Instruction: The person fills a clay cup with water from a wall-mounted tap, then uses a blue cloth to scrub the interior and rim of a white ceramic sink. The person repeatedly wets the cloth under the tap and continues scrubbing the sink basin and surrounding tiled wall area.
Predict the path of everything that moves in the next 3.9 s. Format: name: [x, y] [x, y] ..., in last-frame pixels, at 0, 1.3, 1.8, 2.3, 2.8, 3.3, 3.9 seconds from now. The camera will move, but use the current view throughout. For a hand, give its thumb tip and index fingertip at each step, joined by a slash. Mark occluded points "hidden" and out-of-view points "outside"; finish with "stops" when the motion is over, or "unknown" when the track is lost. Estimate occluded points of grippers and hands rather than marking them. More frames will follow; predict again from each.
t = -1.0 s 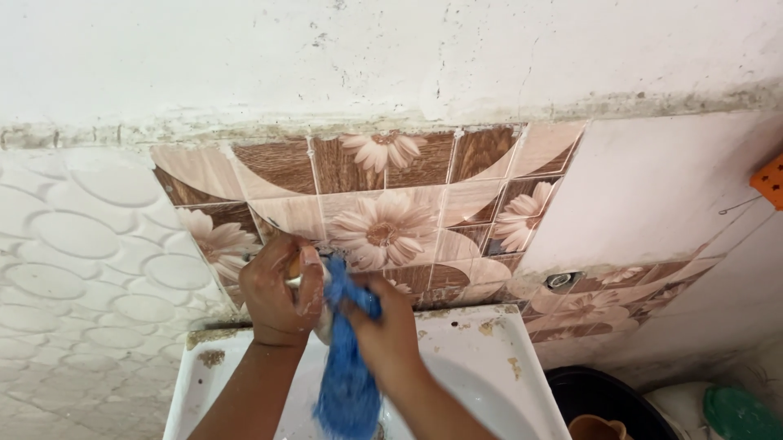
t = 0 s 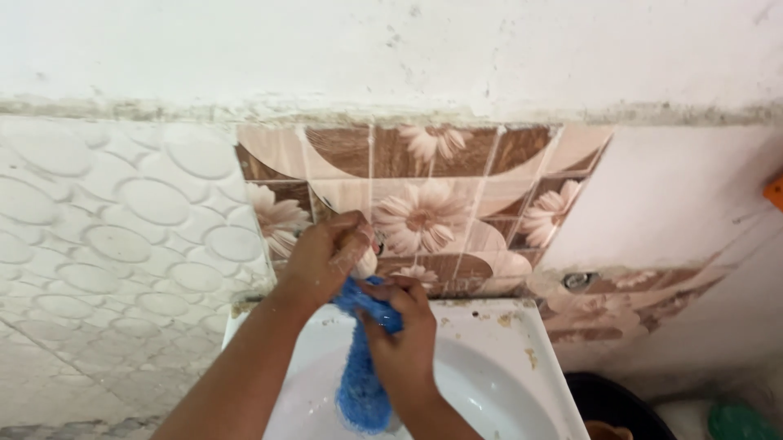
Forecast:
blue mesh scrubbing cloth: [365, 348] [363, 291] [406, 338] [358, 353] [323, 333] [359, 323] [368, 316]
white plastic tap: [365, 262] [354, 258] [359, 267] [345, 250] [349, 256] [350, 252] [331, 257]
left hand: [366, 234]/[364, 248] [363, 233]/[361, 226] [370, 243]/[350, 225] [325, 283]/[337, 288] [292, 254]/[280, 275] [325, 281]/[325, 279] [342, 287]/[334, 282]
right hand: [365, 317]/[370, 293] [363, 311]/[354, 289] [400, 346]/[393, 323] [353, 303]/[351, 284] [369, 281]/[370, 278] [356, 313]/[376, 281] [383, 308]/[377, 283]

